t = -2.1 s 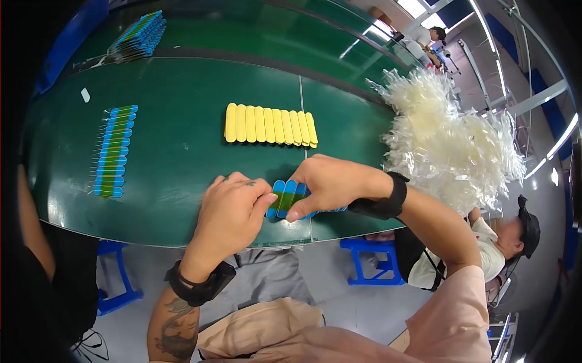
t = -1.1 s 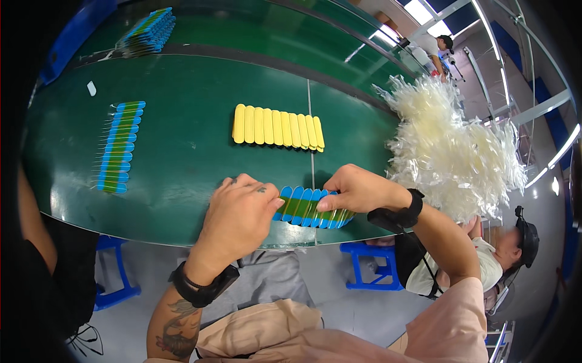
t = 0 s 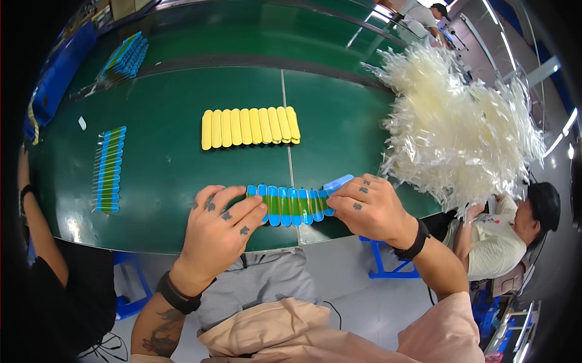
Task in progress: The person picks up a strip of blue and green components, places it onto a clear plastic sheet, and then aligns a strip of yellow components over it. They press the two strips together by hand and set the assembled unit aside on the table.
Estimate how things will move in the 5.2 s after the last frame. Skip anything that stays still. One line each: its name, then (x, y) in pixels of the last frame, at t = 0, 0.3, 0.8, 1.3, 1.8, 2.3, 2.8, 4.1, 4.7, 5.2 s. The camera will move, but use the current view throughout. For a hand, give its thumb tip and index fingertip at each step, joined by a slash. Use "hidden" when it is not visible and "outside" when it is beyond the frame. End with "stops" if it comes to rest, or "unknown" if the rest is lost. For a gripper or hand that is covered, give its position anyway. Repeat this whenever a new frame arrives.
strip of blue-green and yellow pads: (291, 205) (300, 264) (262, 132) (248, 125) stops
strip of blue-green and yellow pads: (110, 169) (110, 169) (110, 169) (110, 169) (110, 169) (110, 169) (110, 169) (217, 239) (247, 309) (285, 276)
clear plastic film: hidden (292, 215) (292, 215) (292, 215) (254, 224) (303, 205) (539, 107) hidden hidden hidden
clear plastic film: (96, 169) (96, 169) (96, 169) (96, 169) (96, 169) (96, 169) (96, 169) (194, 240) (240, 248) (282, 253)
left hand: (252, 222)/(261, 209) (245, 289)/(259, 289) (215, 117)/(214, 111) (211, 155)/(217, 101) (211, 199)/(204, 152) (216, 203)/(214, 190) (205, 211)/(202, 194) (248, 298)/(245, 284) (249, 325)/(249, 299) (229, 287)/(252, 280)
right hand: (341, 209)/(334, 200) (359, 258)/(352, 258) (293, 120)/(294, 107) (282, 150)/(280, 98) (269, 249)/(252, 205) (313, 194)/(305, 193) (551, 91)/(552, 93) (249, 274)/(235, 266) (322, 310)/(330, 299) (351, 259)/(331, 259)

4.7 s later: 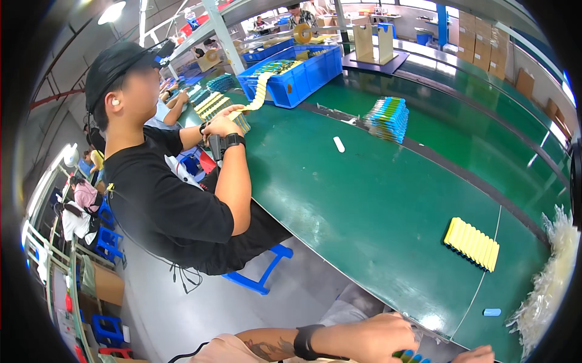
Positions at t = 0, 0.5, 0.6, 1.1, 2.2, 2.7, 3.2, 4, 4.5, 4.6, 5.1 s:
strip of blue-green and yellow pads: (414, 358) (440, 348) (450, 336) (445, 334) (455, 328) (463, 317) (462, 308) stops
clear plastic film: (422, 318) (446, 335) (459, 320) (455, 316) (462, 312) (465, 310) hidden hidden hidden hidden hidden
small light blue scraper: (492, 312) (492, 312) (492, 312) (494, 310) (476, 327) (490, 316) hidden hidden hidden hidden hidden
left hand: outside/(405, 354) (404, 340)/(422, 343) (422, 322)/(437, 324) (414, 316)/(428, 316) (425, 293)/(437, 281) (450, 317)/(454, 300) (451, 296)/(445, 297) stops
right hand: outside (468, 362)/(464, 355) (472, 356)/(475, 345) (490, 325)/(498, 311) (476, 334)/(480, 332) (467, 321)/(478, 303) (453, 311)/(454, 311) (460, 320)/(468, 321) (465, 312)/(479, 319) (464, 316)/(480, 318) (477, 331)/(481, 323)

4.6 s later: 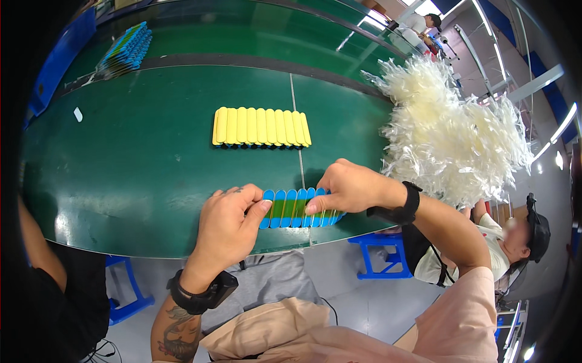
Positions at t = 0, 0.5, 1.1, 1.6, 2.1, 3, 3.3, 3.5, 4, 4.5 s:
strip of blue-green and yellow pads: (299, 208) (300, 208) (303, 210) (300, 212) (307, 251) (260, 128) stops
clear plastic film: hidden hidden hidden hidden (302, 223) (302, 223) (302, 223) (302, 223) (302, 223) (268, 206)
small light blue scraper: hidden hidden hidden (360, 174) (355, 185) stops
left hand: (267, 203)/(261, 207) (265, 203)/(260, 207) (264, 202)/(263, 199) (269, 233)/(276, 200) (264, 270)/(273, 258) (224, 132)/(214, 106) (225, 155)/(222, 105) (222, 146)/(222, 104) (220, 210)/(214, 141) (204, 210)/(203, 188)
right hand: (307, 211)/(333, 200) (341, 215)/(339, 204) (307, 196)/(328, 202) (327, 231)/(314, 200) (347, 258)/(338, 247) (297, 131)/(299, 110) (294, 153)/(293, 110) (296, 155)/(296, 114) (295, 220)/(280, 152) (289, 206)/(284, 203)

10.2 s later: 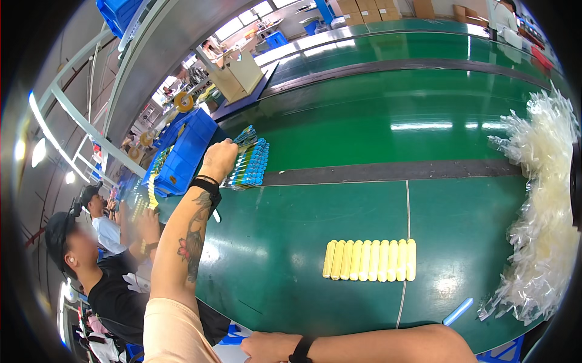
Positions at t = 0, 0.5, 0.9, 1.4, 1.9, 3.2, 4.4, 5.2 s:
bunch of blue-green strips: (244, 139) (224, 127) (240, 225) (246, 283) (246, 287) (238, 291) stops
left hand: (226, 160)/(228, 156) (208, 151)/(214, 145) (210, 243)/(222, 236) (259, 319)/(266, 294) (246, 314)/(243, 297) (238, 305)/(243, 299) (236, 307)/(244, 300) (242, 314)/(243, 297)
right hand: (251, 359)/(256, 352) (255, 361)/(265, 357) (255, 361)/(264, 355) outside/(274, 357) outside/(283, 360) (264, 330)/(258, 312) (271, 332)/(258, 313) (275, 335)/(248, 306)

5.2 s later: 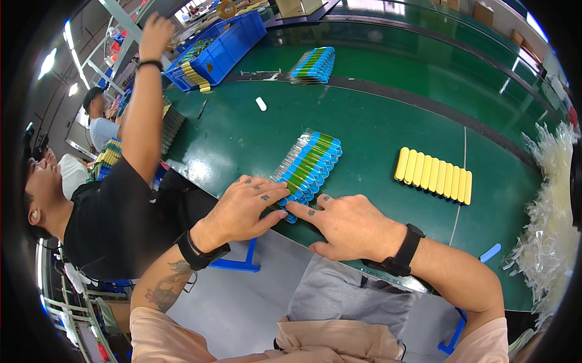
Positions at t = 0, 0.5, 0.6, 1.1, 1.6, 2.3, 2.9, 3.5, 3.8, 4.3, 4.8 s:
strip of blue-green and yellow pads: (306, 169) (306, 170) (306, 170) (308, 161) (278, 122) (287, 78) (314, 134) (325, 136) (321, 140) (321, 144) (327, 152)
left hand: (277, 216)/(286, 193) (279, 214)/(287, 195) (281, 213)/(288, 196) (271, 187)/(278, 182) (241, 120)/(240, 112) (240, 60)/(239, 55) (258, 104)/(256, 88) (275, 111)/(271, 92) (273, 118)/(270, 101) (272, 121)/(272, 104) (282, 122)/(282, 105)
right hand: (318, 246)/(295, 203) (320, 249)/(297, 207) (321, 249)/(298, 208) (325, 243)/(300, 207) (322, 247)/(302, 208) (308, 252)/(298, 215) unknown

